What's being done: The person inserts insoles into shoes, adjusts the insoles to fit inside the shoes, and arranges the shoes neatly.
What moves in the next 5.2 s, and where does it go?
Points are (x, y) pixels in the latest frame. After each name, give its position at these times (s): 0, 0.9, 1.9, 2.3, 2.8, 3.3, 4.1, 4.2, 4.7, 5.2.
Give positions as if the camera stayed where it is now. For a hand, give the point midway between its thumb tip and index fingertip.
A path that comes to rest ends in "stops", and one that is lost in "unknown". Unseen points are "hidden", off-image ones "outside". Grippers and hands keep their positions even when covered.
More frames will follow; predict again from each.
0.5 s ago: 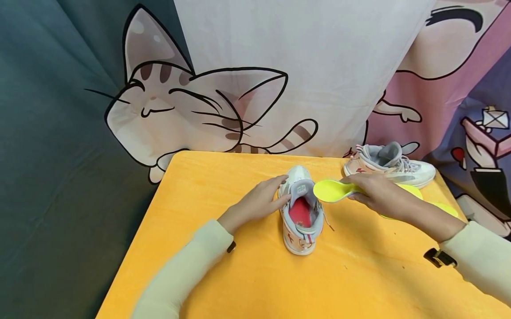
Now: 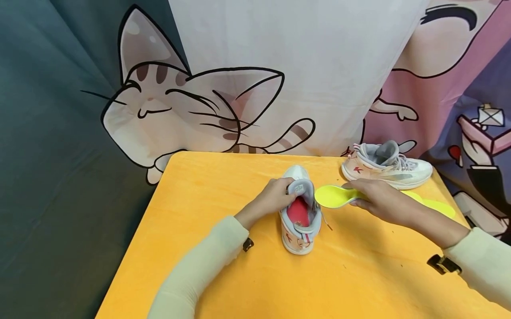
white sneaker: (299, 211) (301, 214) (303, 218) stops
yellow insole: (351, 196) (356, 200) (351, 208) (351, 210) (354, 205) (348, 206) (319, 209) (317, 208) (310, 208) (312, 209)
right hand: (347, 198) (352, 201) (346, 211) (345, 213) (350, 207) (345, 211) (325, 212) (323, 212) (312, 212) (312, 213)

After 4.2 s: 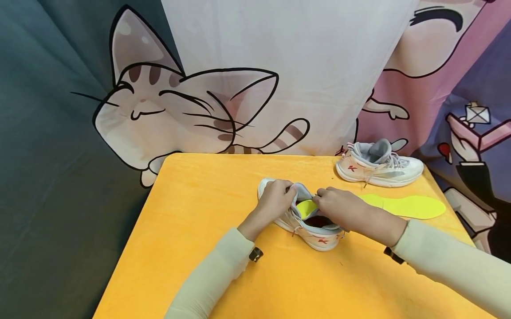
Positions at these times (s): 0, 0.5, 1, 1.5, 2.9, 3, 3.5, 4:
right hand: (319, 210) (309, 211) (308, 212) (318, 212) (334, 220) (332, 219) (323, 217) (322, 219)

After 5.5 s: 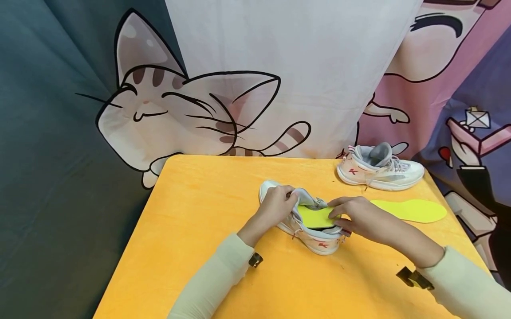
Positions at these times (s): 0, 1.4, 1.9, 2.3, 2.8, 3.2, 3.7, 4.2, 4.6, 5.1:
yellow insole: (318, 217) (311, 220) (315, 220) (316, 220) (315, 220) (313, 220) (305, 217) (303, 214) (310, 222) (312, 220)
right hand: (332, 224) (320, 226) (327, 205) (325, 214) (321, 211) (315, 211) (313, 235) (308, 237) (307, 224) (317, 201)

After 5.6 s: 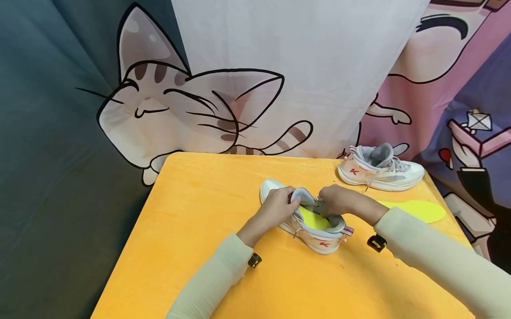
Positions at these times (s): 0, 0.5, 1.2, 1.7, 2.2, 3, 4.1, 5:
right hand: (324, 213) (319, 214) (316, 212) (317, 215) (322, 207) (317, 215) (306, 220) (320, 197)

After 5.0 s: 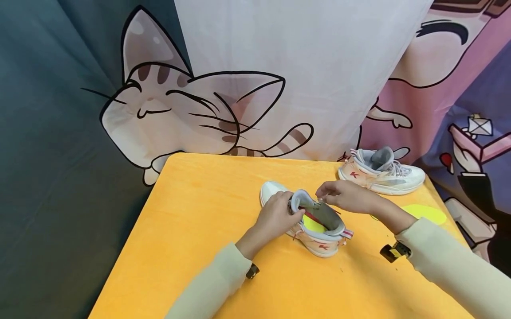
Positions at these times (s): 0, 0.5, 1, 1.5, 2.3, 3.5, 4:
white sneaker: (304, 222) (304, 221) (299, 216) (286, 200) (267, 187) (256, 182) (256, 183)
yellow insole: (313, 224) (313, 224) (304, 218) (286, 202) (265, 186) (254, 183) (254, 182)
left hand: (300, 207) (293, 211) (287, 203) (276, 193) (258, 176) (245, 173) (244, 171)
right hand: (319, 199) (320, 215) (317, 216) (299, 203) (275, 190) (261, 188) (265, 186)

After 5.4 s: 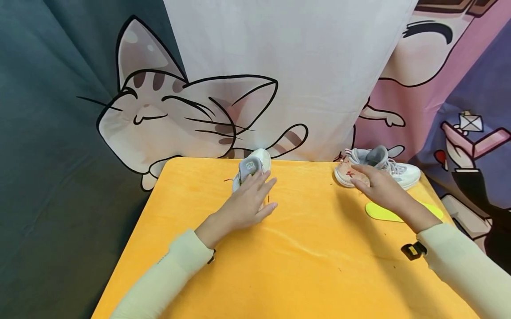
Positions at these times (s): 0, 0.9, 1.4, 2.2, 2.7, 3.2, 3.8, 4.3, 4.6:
white sneaker: (378, 169) (377, 172) (376, 172) (343, 189) (337, 202) (335, 208) (332, 209) (330, 209) (324, 209)
left hand: (275, 192) (295, 227) (298, 220) (304, 197) (314, 198) (312, 200) (315, 188) (318, 197) (311, 200)
right hand: (352, 173) (363, 172) (362, 172) (337, 200) (325, 212) (323, 218) (349, 198) (336, 206) (334, 202)

